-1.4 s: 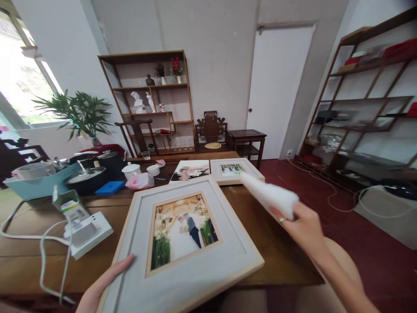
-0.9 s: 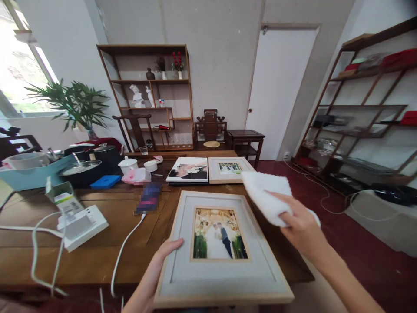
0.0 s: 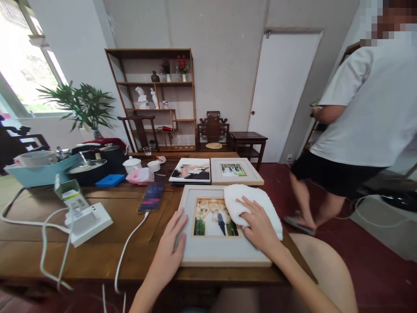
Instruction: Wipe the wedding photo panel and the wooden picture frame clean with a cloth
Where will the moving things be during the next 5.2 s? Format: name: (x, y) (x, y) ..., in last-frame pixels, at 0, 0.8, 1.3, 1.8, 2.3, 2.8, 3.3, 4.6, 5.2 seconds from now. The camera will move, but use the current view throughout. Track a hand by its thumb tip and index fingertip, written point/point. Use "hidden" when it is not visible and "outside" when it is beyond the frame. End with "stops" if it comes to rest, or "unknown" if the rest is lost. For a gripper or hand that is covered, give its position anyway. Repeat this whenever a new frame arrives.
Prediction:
white cloth: (253, 209) (244, 196) (244, 196) (252, 230) (242, 195) (246, 219) (239, 195) (244, 227) (242, 211)
left hand: (185, 233)/(189, 217) (182, 239)/(193, 219) (186, 225)/(201, 212) (191, 218)/(199, 209) (191, 219)/(199, 210) (193, 219)/(199, 209) stops
right hand: (251, 227)/(238, 220) (238, 211)/(229, 204) (239, 210)/(228, 204) (253, 249)/(244, 252) (243, 212)/(229, 207) (254, 244)/(232, 229) (237, 212)/(223, 204) (251, 253)/(231, 244) (247, 233)/(226, 225)

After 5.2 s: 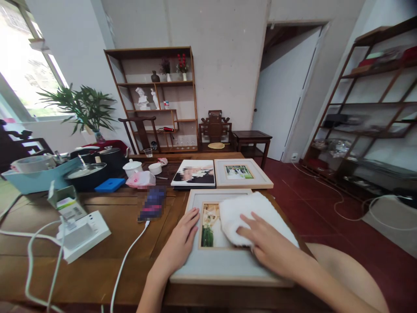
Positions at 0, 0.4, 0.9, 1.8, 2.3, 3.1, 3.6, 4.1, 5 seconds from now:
white cloth: (253, 220) (253, 222) (255, 228) (247, 219) (245, 215) (247, 257) (234, 191) (250, 259) (246, 258)
right hand: (261, 247)/(236, 236) (256, 246)/(235, 231) (264, 258)/(236, 247) (252, 244)/(227, 234) (244, 238)/(225, 224) (257, 297)/(220, 277) (234, 203)/(218, 203) (258, 297)/(222, 283) (256, 299)/(216, 284)

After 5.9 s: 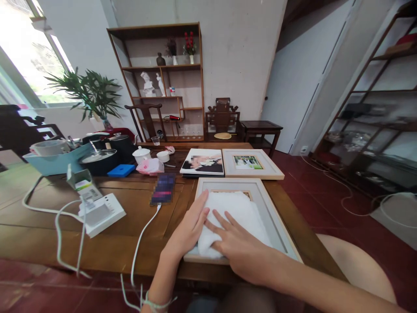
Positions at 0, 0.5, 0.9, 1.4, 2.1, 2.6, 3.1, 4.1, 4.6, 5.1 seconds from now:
white cloth: (233, 223) (284, 218) (238, 158) (256, 183) (279, 224) (261, 176) (276, 240) (284, 246) (259, 186) (274, 248)
left hand: (208, 209)/(209, 192) (211, 214)/(215, 201) stops
right hand: (231, 251)/(213, 246) (309, 239)/(282, 238) (240, 179)/(227, 172) (262, 197)/(245, 199) (298, 253)/(262, 242) (268, 191)/(248, 184) (294, 278)/(253, 255) (295, 281)/(258, 259) (262, 204)/(241, 193) (299, 292)/(248, 270)

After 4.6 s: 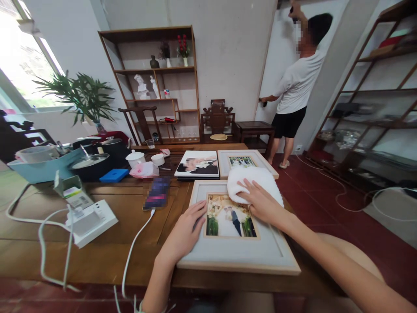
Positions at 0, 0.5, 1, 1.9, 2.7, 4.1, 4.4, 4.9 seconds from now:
white cloth: (254, 187) (268, 251) (249, 183) (252, 185) (246, 193) (219, 174) (214, 184) (260, 183)
right hand: (257, 205)/(236, 195) (294, 296)/(244, 275) (248, 199)/(230, 191) (251, 206)/(231, 193) (242, 214)/(222, 203) (226, 193)/(210, 189) (218, 196)/(204, 195) (262, 193)/(244, 189)

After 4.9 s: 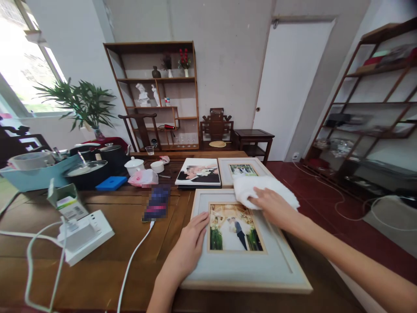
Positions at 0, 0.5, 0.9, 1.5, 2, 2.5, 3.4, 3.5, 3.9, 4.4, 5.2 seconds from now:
white cloth: (264, 192) (257, 193) (267, 227) (249, 185) (270, 239) (260, 195) (260, 197) (259, 196) (277, 232) (258, 192) (279, 257)
right hand: (266, 203)/(248, 198) (262, 210)/(241, 200) (284, 255)/(251, 244) (267, 205)/(245, 201) (292, 258)/(259, 251) (270, 213)/(245, 204) (269, 214)/(245, 205) (266, 212)/(243, 203) (287, 259)/(255, 244) (265, 209)/(243, 199) (284, 297)/(249, 273)

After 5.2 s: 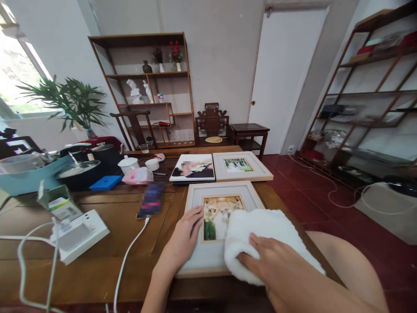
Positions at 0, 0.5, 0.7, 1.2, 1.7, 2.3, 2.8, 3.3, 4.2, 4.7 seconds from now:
white cloth: (267, 245) (260, 244) (265, 229) (246, 190) (253, 219) (245, 216) (239, 198) (249, 235) (220, 199) (244, 231)
left hand: (201, 221)/(208, 214) (201, 221)/(208, 213) (201, 222)/(208, 214) (200, 221)/(207, 214) (201, 222)/(207, 214) (201, 222)/(207, 215) (202, 224)/(207, 208) (202, 220)/(207, 209) (199, 212)/(199, 195) (204, 216)/(205, 201)
right hand: (271, 281)/(239, 261) (264, 288)/(232, 264) (291, 251)/(255, 240) (252, 209)/(231, 204) (260, 247)/(232, 234) (249, 241)/(225, 237) (241, 220)/(221, 210) (264, 269)/(228, 264) (219, 218)/(198, 212) (257, 265)/(232, 267)

